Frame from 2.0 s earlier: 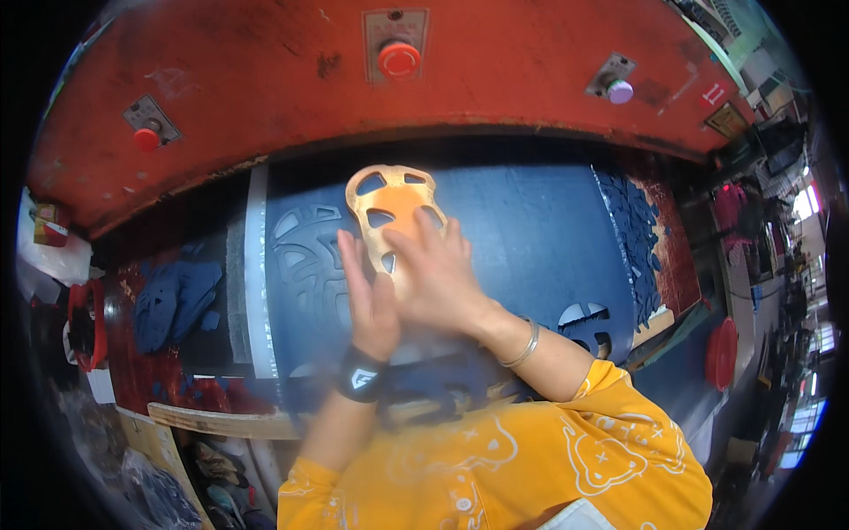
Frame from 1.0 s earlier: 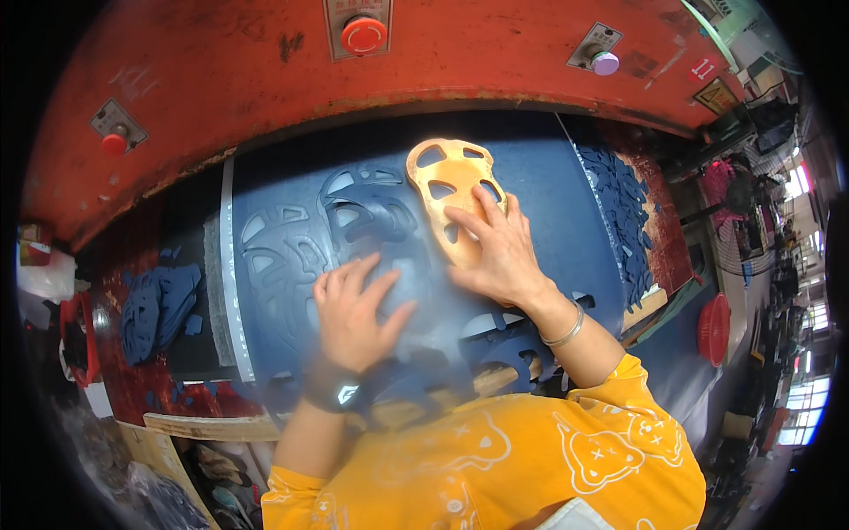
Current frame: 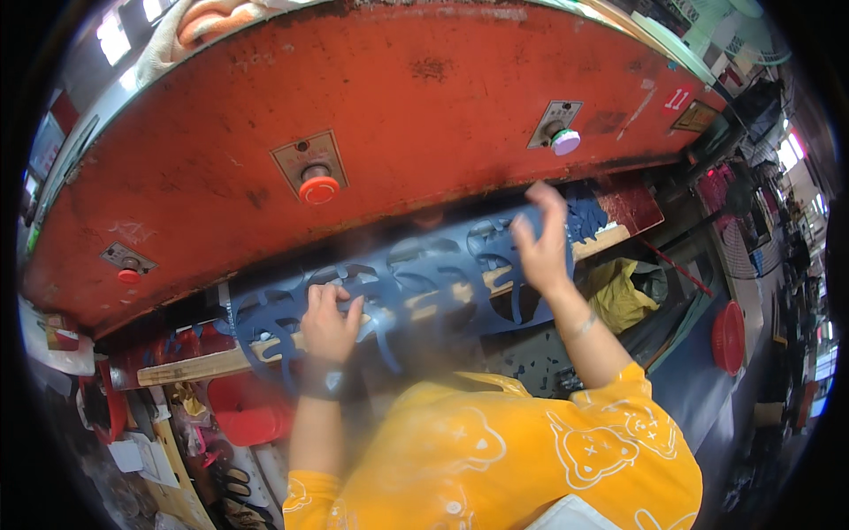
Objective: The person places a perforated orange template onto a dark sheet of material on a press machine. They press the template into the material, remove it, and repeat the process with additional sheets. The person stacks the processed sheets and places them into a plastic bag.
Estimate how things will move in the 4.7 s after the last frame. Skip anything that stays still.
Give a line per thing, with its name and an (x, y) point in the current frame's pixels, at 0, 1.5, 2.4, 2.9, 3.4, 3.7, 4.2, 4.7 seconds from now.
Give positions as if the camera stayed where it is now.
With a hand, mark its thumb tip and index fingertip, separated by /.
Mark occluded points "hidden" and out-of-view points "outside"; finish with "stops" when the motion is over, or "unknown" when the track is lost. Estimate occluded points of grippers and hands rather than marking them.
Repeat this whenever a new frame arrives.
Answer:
orange perforated cutting template: hidden (454, 321) (521, 294) (500, 236) hidden hidden hidden (505, 239)
large dark blue material sheet: (395, 272) (450, 362) (450, 362) (443, 310) (424, 266) (429, 255) (429, 260) (453, 317)
white cutting board: (225, 298) (282, 396) (282, 396) (265, 335) (247, 288) (256, 301) (276, 327) (304, 361)
left hand: (360, 302)/(344, 302) (479, 394)/(428, 348) (458, 379)/(445, 349) (399, 402)/(394, 404) (378, 310)/(367, 314) (369, 284)/(358, 288) (369, 297)/(359, 307) (429, 366)/(421, 358)
right hand: (515, 223)/(534, 195) (465, 385)/(463, 330) (527, 354)/(525, 314) (526, 263)/(534, 237) (570, 126)/(606, 114) (511, 249)/(514, 232) (504, 278)/(507, 254) (532, 296)/(542, 243)

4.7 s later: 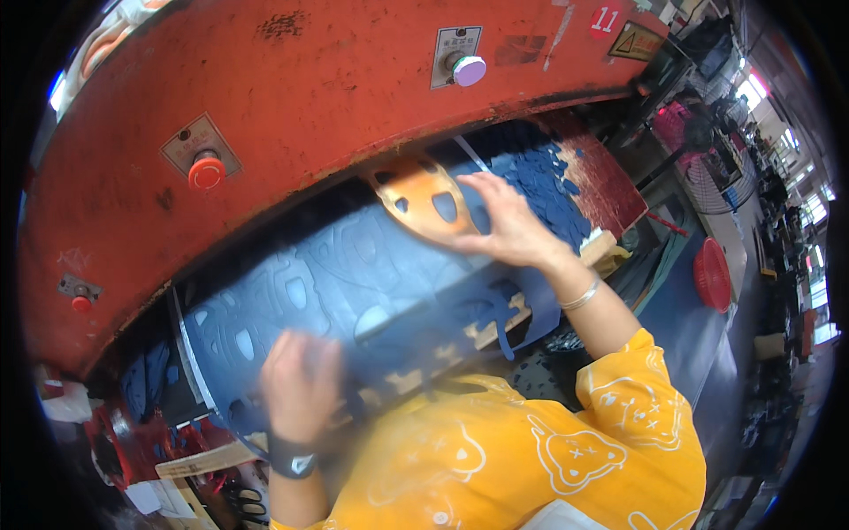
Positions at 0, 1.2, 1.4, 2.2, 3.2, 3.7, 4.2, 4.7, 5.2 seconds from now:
orange perforated cutting template: (422, 196) (604, 270) (626, 245) (605, 254) stops
large dark blue material sheet: (365, 291) (402, 321) stops
stack of dark blue cut pieces: hidden (512, 281) (525, 294) (491, 255) (462, 357) (429, 338) (444, 332) (438, 333) (422, 330)
white cutting board: (190, 355) (240, 423) stops
left hand: (335, 351)/(327, 343) (550, 341)/(554, 303) (565, 346)/(565, 311) (494, 236)/(482, 209) (524, 394)/(539, 344) (426, 387)/(423, 301) (450, 339)/(432, 292) (465, 350)/(445, 303) (414, 352)/(402, 309)
right hand: (455, 253)/(458, 189) (666, 277)/(627, 260) (655, 282)/(643, 239) (536, 275)/(534, 258) (554, 336)/(551, 326) (530, 364)/(534, 339) (496, 383)/(506, 342) (472, 375)/(478, 333) (490, 328)/(485, 332)

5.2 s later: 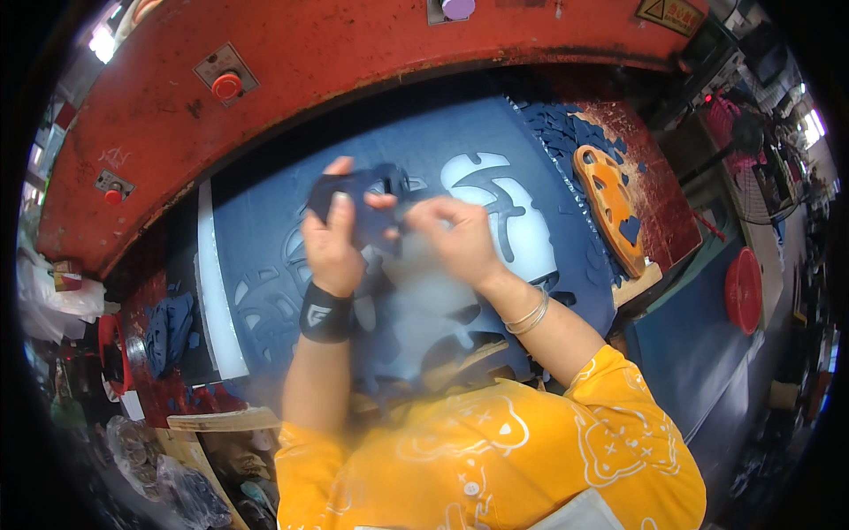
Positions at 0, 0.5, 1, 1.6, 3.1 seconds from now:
stack of dark blue cut pieces: (361, 205) (169, 185) (294, 283) (266, 240) (186, 321)
left hand: (328, 203)/(333, 169) (196, 218)/(181, 176) (328, 307)/(340, 271) (224, 232)/(234, 207) (162, 325)/(157, 300)
right hand: (422, 211)/(421, 218) (468, 196)/(471, 209) (451, 211)/(457, 193) (287, 309)/(286, 305) (208, 359)/(201, 327)

